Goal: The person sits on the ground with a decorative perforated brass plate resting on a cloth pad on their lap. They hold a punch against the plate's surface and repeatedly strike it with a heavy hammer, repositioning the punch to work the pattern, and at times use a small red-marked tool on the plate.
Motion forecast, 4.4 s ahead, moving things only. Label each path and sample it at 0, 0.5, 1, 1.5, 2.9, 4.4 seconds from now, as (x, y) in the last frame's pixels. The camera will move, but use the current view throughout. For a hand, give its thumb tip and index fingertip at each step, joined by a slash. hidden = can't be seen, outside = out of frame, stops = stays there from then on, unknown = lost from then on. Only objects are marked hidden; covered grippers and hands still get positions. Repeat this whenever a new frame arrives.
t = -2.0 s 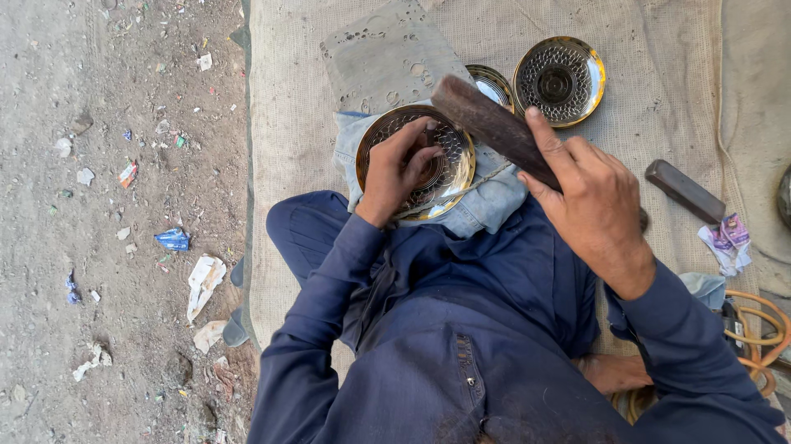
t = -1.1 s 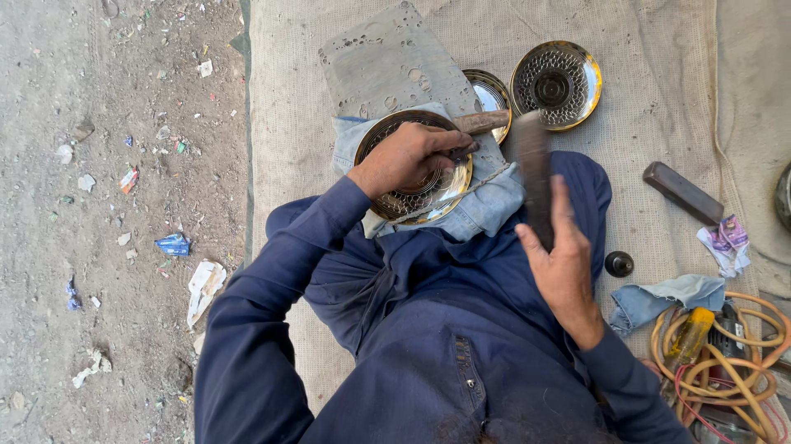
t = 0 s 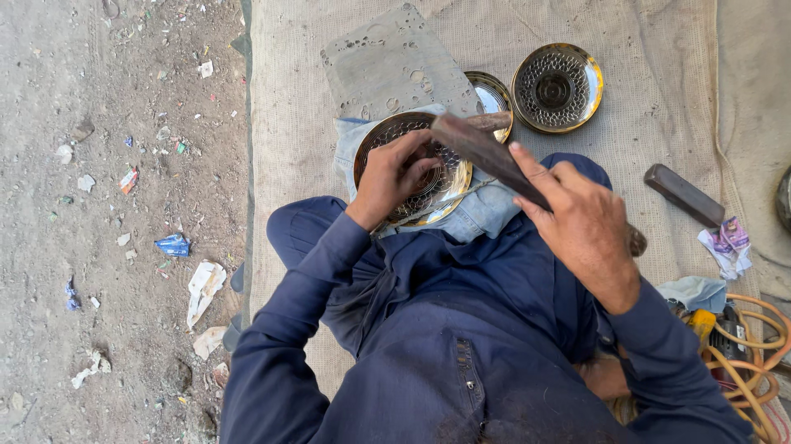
dark wooden striking bar: (525, 180) (532, 178) (535, 195) (534, 233) (522, 181) (509, 149)
small metal punch: (430, 147) (440, 143) (454, 152) (459, 133) (443, 126) (420, 125)
left hand: (437, 166)/(433, 135) (442, 168)/(444, 134) (449, 176)/(463, 141) (452, 159)/(468, 128) (440, 146)/(446, 114) (432, 148)/(423, 119)
right hand: (514, 199)/(522, 137) (515, 198)/(537, 135) (517, 223)/(553, 174) (515, 260)/(547, 220) (514, 203)/(540, 143) (502, 180)/(503, 120)

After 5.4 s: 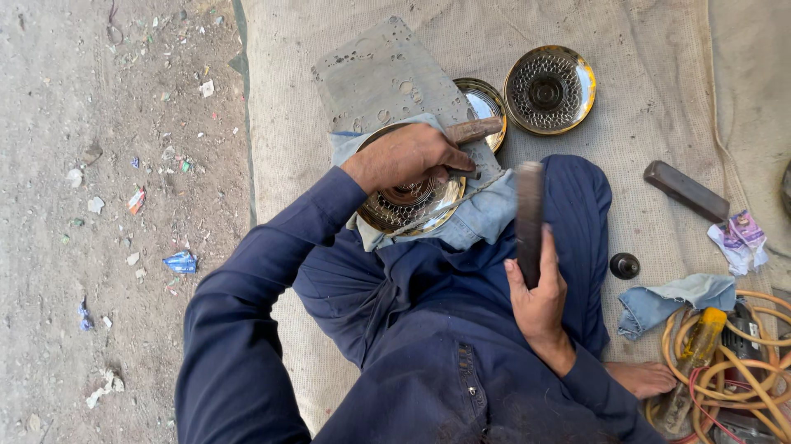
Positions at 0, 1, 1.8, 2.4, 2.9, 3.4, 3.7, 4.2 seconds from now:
dark wooden striking bar: (529, 234) (498, 140) (508, 132) (542, 157) (550, 195) (526, 240) (531, 250) (535, 194)
small metal punch: (465, 173) (390, 171) (397, 164) (420, 149) (466, 148) (476, 178) (472, 185) (400, 155)
left hand: (445, 181)/(477, 168) (406, 152)/(388, 148) (418, 152)/(399, 144) (440, 154)/(425, 136) (457, 168)/(475, 136) (457, 188)/(490, 173) (452, 190)/(483, 183) (417, 154)/(397, 140)
right hand: (506, 260)/(545, 222) (488, 147)/(425, 121) (507, 132)/(439, 109) (520, 181)/(503, 121) (524, 227)/(560, 176) (518, 269)/(554, 231) (513, 278)/(540, 236) (520, 215)/(548, 164)

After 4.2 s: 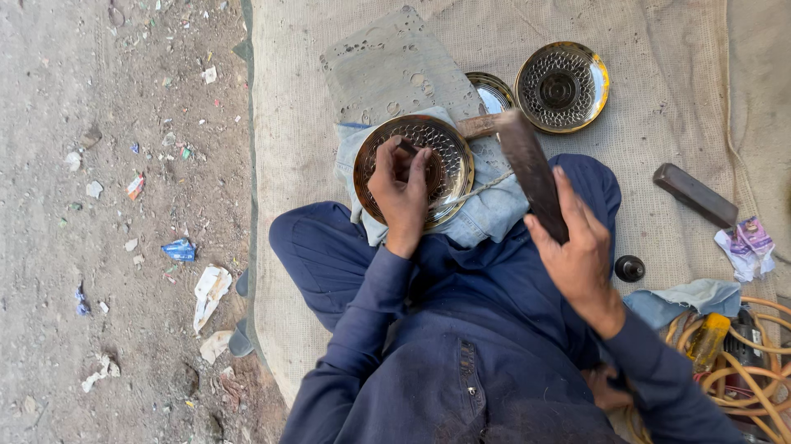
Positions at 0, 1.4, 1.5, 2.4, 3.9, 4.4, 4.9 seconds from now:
dark wooden striking bar: (541, 195) (548, 166) (540, 151) (519, 146) (544, 172) (546, 198) (545, 174)
small metal punch: (407, 150) (432, 144) (443, 134) (414, 143) (433, 146) (467, 158) (436, 145)
left hand: (424, 151)/(404, 135) (451, 158)/(438, 126) (455, 158)/(445, 127) (427, 156)/(412, 132) (446, 165)/(438, 138) (459, 177)/(474, 145) (443, 164)/(436, 133)
right hand: (525, 216)/(556, 165) (532, 189)/(526, 127) (538, 194)/(537, 133) (514, 179)/(498, 120) (533, 197)/(522, 139) (535, 222)/(564, 173) (533, 198)/(554, 141)

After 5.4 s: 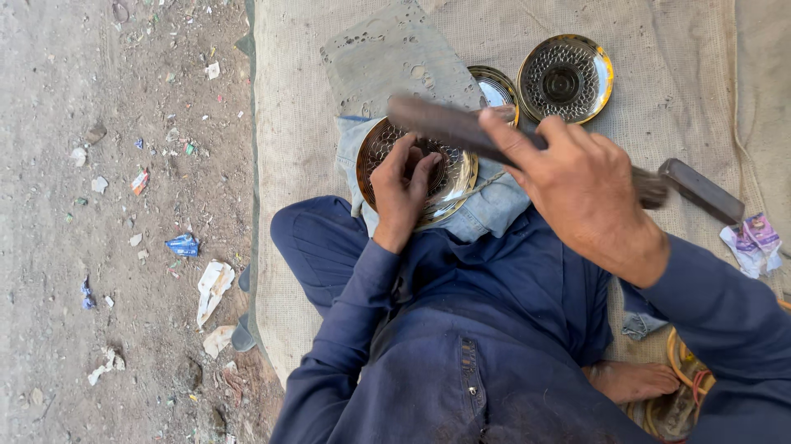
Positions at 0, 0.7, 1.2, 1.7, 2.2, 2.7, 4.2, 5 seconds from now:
dark wooden striking bar: (522, 148) (549, 156) (560, 171) (536, 212) (543, 185) (531, 154) (551, 188) (553, 227)
small metal punch: (413, 153) (418, 158) (454, 148) (470, 164) (444, 148) (421, 149) (448, 158) (476, 179)
left hand: (437, 157)/(418, 148) (440, 161)/(423, 148) (455, 170)/(459, 137) (459, 178)/(482, 149) (450, 166)/(453, 133) (437, 163)/(426, 134) (450, 176)/(454, 148) (461, 192)/(485, 169)
right hand: (515, 174)/(484, 123) (514, 176)/(488, 118) (541, 206)/(562, 141) (529, 238)/(559, 189) (535, 204)/(555, 146) (519, 181)/(512, 117) (536, 220)/(554, 163) (530, 256)/(568, 214)

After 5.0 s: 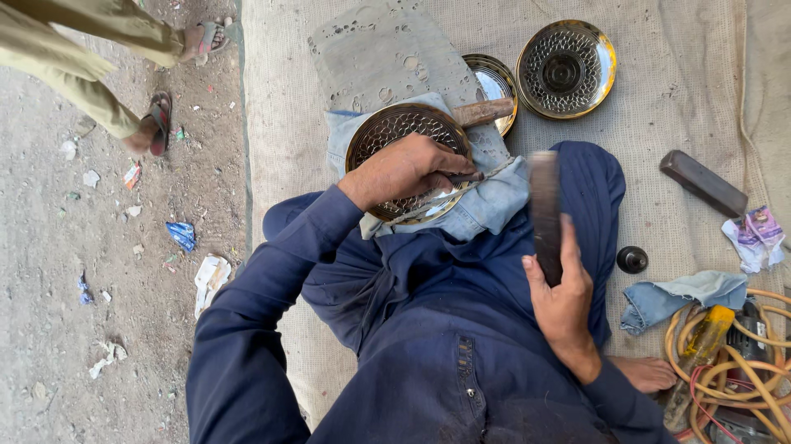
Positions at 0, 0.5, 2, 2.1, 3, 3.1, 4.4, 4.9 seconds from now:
dark wooden striking bar: (546, 226) (538, 229) (521, 184) (530, 183) (533, 218) (535, 215) (462, 135) (476, 186)
small metal punch: (467, 178) (450, 157) (433, 151) (436, 151) (464, 169) (464, 170) (348, 150) (359, 134)
left hand: (451, 191)/(476, 167) (439, 181)/(456, 149) (431, 174)/(437, 141) (435, 174)/(443, 141) (451, 187)/(475, 158) (451, 189)/(474, 159) (375, 146)/(364, 142) (384, 143)/(375, 136)
right hand: (523, 256)/(562, 213) (521, 259)/(555, 215) (514, 211)/(531, 153) (512, 217)/(540, 161) (524, 247)/(564, 202) (516, 252)/(552, 205) (451, 180)/(472, 127) (461, 212)/(472, 187)

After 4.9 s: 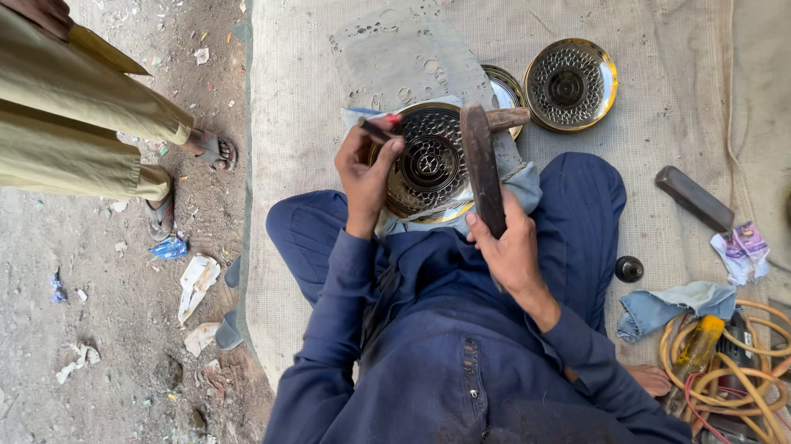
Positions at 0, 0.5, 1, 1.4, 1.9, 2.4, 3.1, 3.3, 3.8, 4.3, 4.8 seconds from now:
dark wooden striking bar: (486, 187) (483, 165) (526, 164) (493, 162) (529, 179) (486, 151) (539, 196) (531, 210) (535, 214) (498, 168) (525, 153)
small metal punch: (376, 131) (365, 157) (348, 162) (358, 162) (403, 171) (400, 177) (444, 162) (464, 170) (463, 168) (406, 177) (398, 171)
left hand: (400, 141)/(392, 134) (390, 158)/(378, 151) (369, 160)/(358, 153) (385, 162)/(371, 152) (420, 175)/(402, 158) (418, 176)/(392, 166) (448, 182)/(450, 151) (454, 189)/(472, 159) (458, 187)/(477, 158) (423, 179)/(413, 168) (417, 170)/(390, 159)
right hand: (471, 212)/(482, 188) (470, 196)/(488, 150) (506, 200)/(518, 169) (478, 196)/(488, 171) (510, 200)/(529, 140) (494, 186)/(462, 125) (529, 219)/(545, 160) (526, 237)/(556, 184) (531, 235)/(560, 188) (506, 201)/(480, 142) (515, 151)/(447, 123)

